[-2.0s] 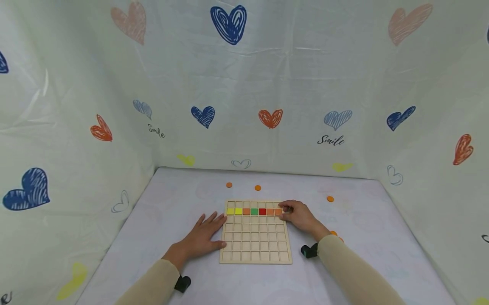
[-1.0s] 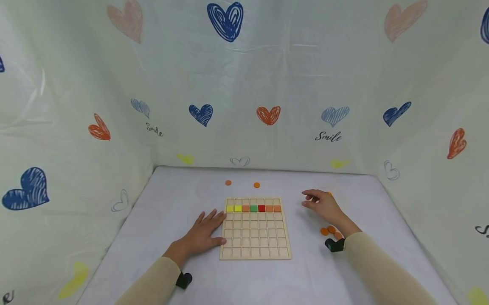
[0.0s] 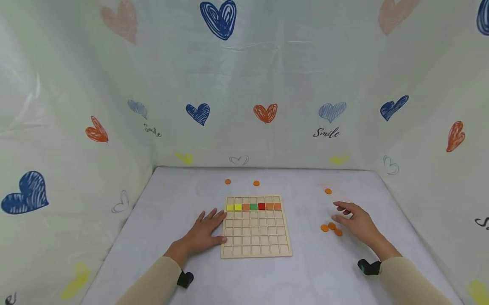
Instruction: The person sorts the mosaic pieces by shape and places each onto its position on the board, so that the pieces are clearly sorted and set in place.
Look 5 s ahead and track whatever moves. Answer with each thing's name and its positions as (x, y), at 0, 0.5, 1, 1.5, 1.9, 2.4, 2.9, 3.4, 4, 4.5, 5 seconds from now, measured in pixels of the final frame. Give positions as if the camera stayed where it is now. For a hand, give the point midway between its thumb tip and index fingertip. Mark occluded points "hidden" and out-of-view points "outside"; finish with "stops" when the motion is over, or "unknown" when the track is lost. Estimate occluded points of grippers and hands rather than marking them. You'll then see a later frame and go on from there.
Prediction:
pale orange round mosaic piece: (338, 232) (339, 232) (340, 218) (340, 218) (340, 218) (338, 215) (330, 208) (309, 199) (269, 195) (246, 201) (237, 206)
right hand: (332, 213) (335, 231) (340, 221) (342, 221) (341, 220) (338, 216) (329, 208) (306, 200) (266, 196) (243, 202) (233, 208)

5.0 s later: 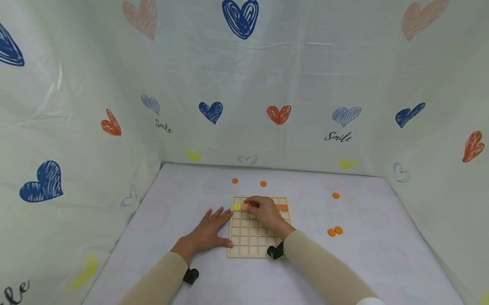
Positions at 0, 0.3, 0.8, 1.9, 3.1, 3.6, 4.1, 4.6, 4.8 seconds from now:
pale orange round mosaic piece: (245, 206) (242, 209) (239, 213) stops
right hand: (241, 208) (237, 211) (235, 214) (234, 215) (278, 193) (320, 202) (339, 226) (339, 232) (339, 232)

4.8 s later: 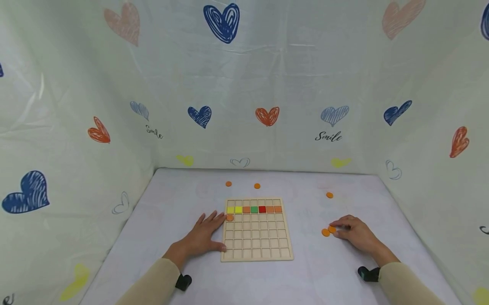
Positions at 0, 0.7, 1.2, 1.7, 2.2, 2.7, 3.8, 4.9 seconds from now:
orange round mosaic piece: (332, 230) (331, 226) (328, 219) (312, 205) (290, 198) (275, 197) (248, 204) (238, 216)
right hand: (332, 232) (332, 229) (328, 221) (311, 207) (289, 200) (273, 200) (245, 207) (235, 219)

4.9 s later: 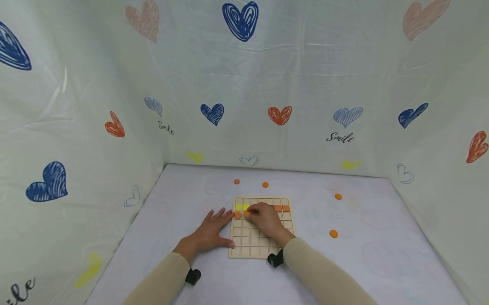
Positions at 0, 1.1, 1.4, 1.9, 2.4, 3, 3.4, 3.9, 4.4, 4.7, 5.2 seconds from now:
orange round mosaic piece: (334, 234) (334, 234) (334, 234) (334, 234) (334, 234) (334, 234) (335, 233) (334, 233) (332, 226) (326, 218) (312, 208)
right hand: (244, 217) (244, 216) (245, 213) (259, 208) (294, 214) (331, 230) (334, 235) (333, 237) (331, 227) (324, 219) (311, 210)

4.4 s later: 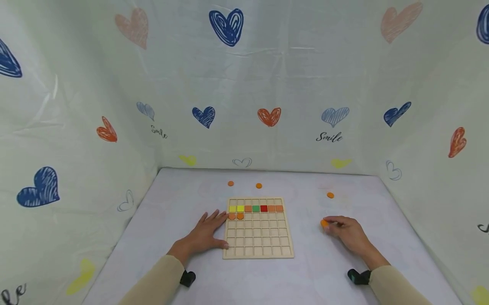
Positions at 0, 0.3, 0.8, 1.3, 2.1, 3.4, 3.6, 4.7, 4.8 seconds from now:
orange round mosaic piece: (324, 224) (317, 216) (304, 207) (290, 203) (264, 204) (250, 213) stops
right hand: (323, 225) (316, 217) (303, 209) (289, 205) (262, 207) (247, 215) stops

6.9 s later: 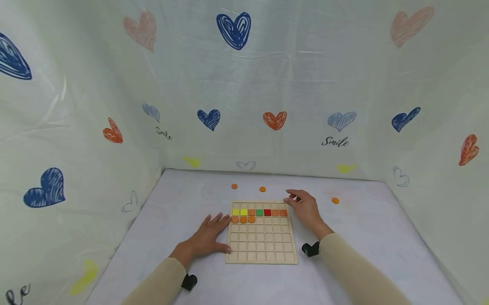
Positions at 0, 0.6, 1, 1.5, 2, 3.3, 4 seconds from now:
orange round mosaic piece: (335, 201) (336, 201) (336, 201) (336, 201) (327, 202) (316, 197) (309, 198)
right hand: (284, 197) (310, 194) (329, 197) (337, 202) (329, 204) (315, 199) (308, 200)

